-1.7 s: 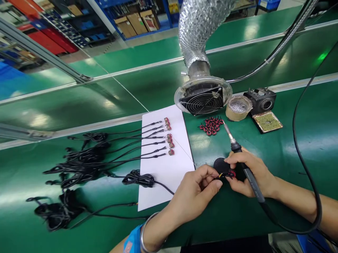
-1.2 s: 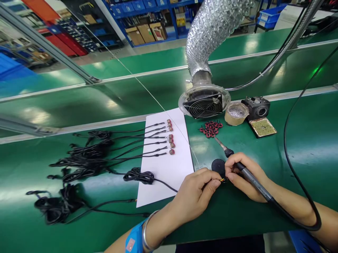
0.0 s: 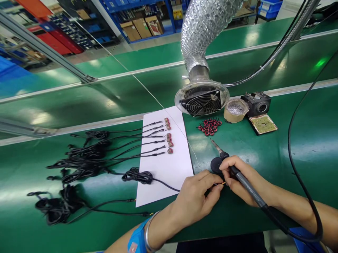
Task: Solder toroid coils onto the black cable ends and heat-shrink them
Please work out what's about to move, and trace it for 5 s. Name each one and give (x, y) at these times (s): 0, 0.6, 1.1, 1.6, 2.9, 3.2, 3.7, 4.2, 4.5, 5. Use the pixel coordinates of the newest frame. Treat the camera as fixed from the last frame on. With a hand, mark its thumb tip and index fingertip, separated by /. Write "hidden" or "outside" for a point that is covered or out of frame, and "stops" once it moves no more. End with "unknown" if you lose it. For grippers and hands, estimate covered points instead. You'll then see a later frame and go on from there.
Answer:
soldering iron: (241, 178) (240, 179) (242, 177) (241, 177) (241, 187) (241, 184) (240, 182) (244, 176) stops
left hand: (218, 185)/(223, 185) (218, 186)/(223, 185) (218, 184)/(222, 183) (219, 185)/(222, 187) (219, 195)/(219, 203) (218, 197)/(219, 203) (220, 191)/(217, 200) (217, 185)/(215, 193) (218, 186)/(216, 194) (218, 188)/(218, 193)
right hand: (229, 181)/(221, 171) (229, 182)/(221, 171) (228, 178)/(222, 166) (228, 182)/(222, 171) (235, 193)/(217, 183) (231, 191)/(216, 180) (226, 188)/(215, 176) (233, 189)/(218, 171) (231, 187)/(220, 170) (227, 186)/(218, 173)

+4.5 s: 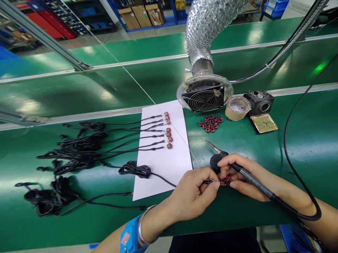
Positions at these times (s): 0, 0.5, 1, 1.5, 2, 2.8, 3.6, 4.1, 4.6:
soldering iron: (244, 173) (242, 173) (243, 172) (241, 173) (242, 175) (253, 181) (252, 175) (214, 170) (179, 165)
bundled black cable: (136, 170) (135, 169) (138, 169) (138, 169) (138, 169) (128, 172) (123, 175) (146, 168) outside
left hand: (218, 183)/(215, 190) (217, 185)/(217, 190) (219, 184)/(219, 187) (219, 181)/(218, 187) (221, 185)/(221, 185) (221, 180)/(224, 185) (229, 182)/(227, 181) (129, 174)/(138, 165) outside
right hand: (231, 184)/(220, 167) (227, 182)/(218, 170) (228, 182)/(220, 167) (227, 184)/(217, 166) (226, 181)/(219, 166) (235, 180)/(228, 177) (241, 182)/(232, 180) unknown

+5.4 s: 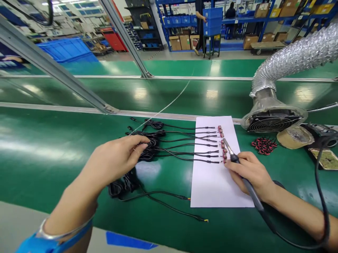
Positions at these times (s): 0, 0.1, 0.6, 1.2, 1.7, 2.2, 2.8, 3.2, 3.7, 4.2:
soldering iron: (245, 180) (267, 184) (319, 200) (319, 203) (303, 199) (311, 198) (311, 211) (323, 210) (310, 200) (310, 208)
red toroid coil: hidden hidden hidden hidden (269, 191) (274, 190) stops
left hand: (145, 144)/(147, 141) (159, 149)/(160, 149) (251, 158)/(250, 151) (259, 156)/(251, 151) (265, 192)/(272, 191) (275, 196)/(267, 194) (269, 188)/(272, 197) (272, 186)/(270, 188) (275, 186)/(273, 193) (282, 198)/(275, 209)
right hand: (235, 168)/(226, 167) (252, 172)/(244, 170) (296, 188)/(293, 185) (295, 190)/(295, 190) (289, 196)/(286, 185) (290, 192)/(292, 184) (290, 199)/(288, 196) (297, 196)/(298, 191) (288, 189)/(290, 183) (289, 198)/(291, 195)

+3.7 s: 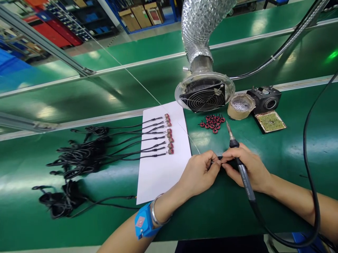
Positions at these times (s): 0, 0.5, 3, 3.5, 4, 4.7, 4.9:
soldering iron: (242, 169) (241, 176) hidden hidden (255, 173) (249, 173) (246, 172)
bundled black cable: (54, 204) (54, 204) (54, 204) (41, 201) (71, 204) (122, 208) (126, 205)
left hand: (219, 163)/(217, 169) (222, 173)/(220, 183) (182, 179)/(195, 173) (55, 211)/(63, 213) (148, 197)/(152, 199) (217, 170)/(217, 180) (218, 171)/(217, 175)
right hand: (228, 162)/(224, 158) (228, 171)/(224, 169) unknown

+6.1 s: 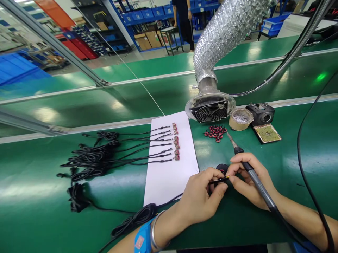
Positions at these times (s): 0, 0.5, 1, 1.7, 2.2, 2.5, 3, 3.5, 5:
soldering iron: (252, 174) (255, 180) (252, 181) (247, 186) (250, 186) (247, 191) (262, 187) (273, 187) (267, 204)
bundled black cable: (135, 219) (140, 216) (138, 216) (134, 221) (136, 218) (136, 217) (136, 216) (137, 214) (142, 210)
left hand: (225, 184)/(224, 181) (228, 181)/(224, 182) (229, 178)/(224, 180) (227, 189)/(226, 190) (225, 182)/(223, 185) (227, 182)/(222, 184) (216, 175)/(216, 178) (214, 173)/(213, 177) (216, 172)/(214, 177)
right hand: (231, 176)/(232, 163) (233, 177)/(234, 165) (233, 180)/(234, 167) (229, 185)/(226, 180) (235, 178)/(227, 175) (234, 184)/(221, 182) (245, 178)/(237, 164) (254, 184)/(247, 175) (250, 197)/(237, 187)

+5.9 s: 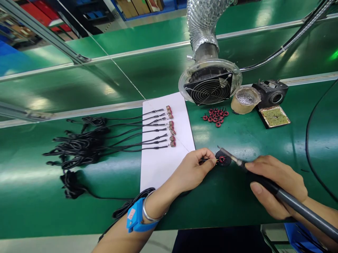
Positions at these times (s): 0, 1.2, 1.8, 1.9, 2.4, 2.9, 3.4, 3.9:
soldering iron: (277, 191) (239, 181) (291, 194) (292, 196) (284, 204) (282, 208) (284, 205) (249, 172)
left hand: (216, 159)/(213, 165) (219, 163)/(215, 172) (217, 161)/(215, 171) (217, 161)/(215, 172) (217, 162)/(216, 171) (219, 162)/(217, 171) (219, 162)/(216, 171) (218, 157)/(214, 170)
right hand: (254, 180)/(244, 165) (226, 169)/(215, 164) (268, 186)/(256, 170) (269, 190)/(257, 177) (262, 193)/(248, 182) (261, 197)/(247, 186) (264, 194)/(252, 184) (232, 163)/(224, 160)

